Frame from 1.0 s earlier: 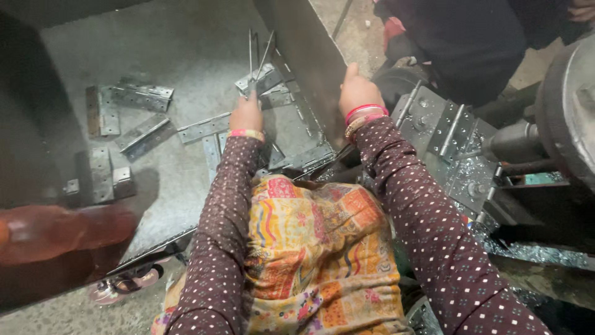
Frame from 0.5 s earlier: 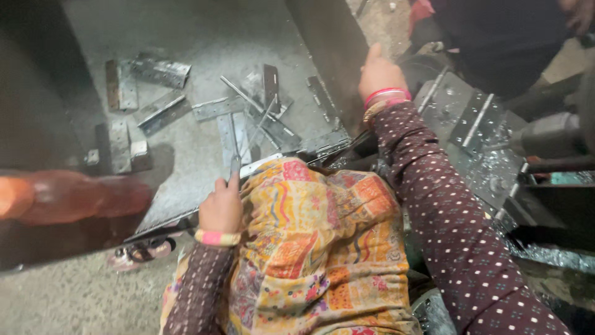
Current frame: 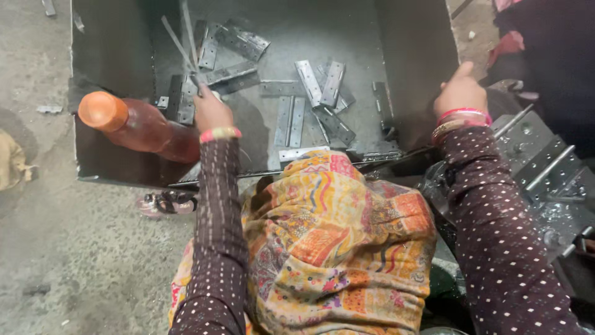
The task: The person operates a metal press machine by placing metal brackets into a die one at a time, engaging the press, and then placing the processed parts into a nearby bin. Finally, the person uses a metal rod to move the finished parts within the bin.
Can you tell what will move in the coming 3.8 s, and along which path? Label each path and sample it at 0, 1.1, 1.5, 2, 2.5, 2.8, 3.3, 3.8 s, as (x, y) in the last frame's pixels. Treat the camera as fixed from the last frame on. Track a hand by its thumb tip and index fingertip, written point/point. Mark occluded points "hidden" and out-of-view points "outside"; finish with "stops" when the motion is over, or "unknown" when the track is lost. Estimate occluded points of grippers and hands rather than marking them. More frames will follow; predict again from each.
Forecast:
forked metal rod tool: (190, 54) (184, 115) (236, 153) (187, 127) (186, 122) (187, 122) (249, 136) (235, 166)
steel hinge: (181, 99) (181, 99) (181, 99) (181, 99) (182, 111) (182, 112) (212, 126) (229, 133)
left hand: (218, 103)/(201, 83) (215, 158)/(196, 139) (249, 204)/(233, 175) (216, 166)/(198, 152) (222, 147)/(202, 142) (225, 149)/(205, 143) (267, 164)/(251, 148) (253, 216)/(236, 189)
right hand: (445, 86)/(466, 75) (444, 87)/(469, 73) (444, 87)/(470, 69) (444, 87)/(473, 66) (443, 83)/(471, 62) (441, 83)/(470, 63) stops

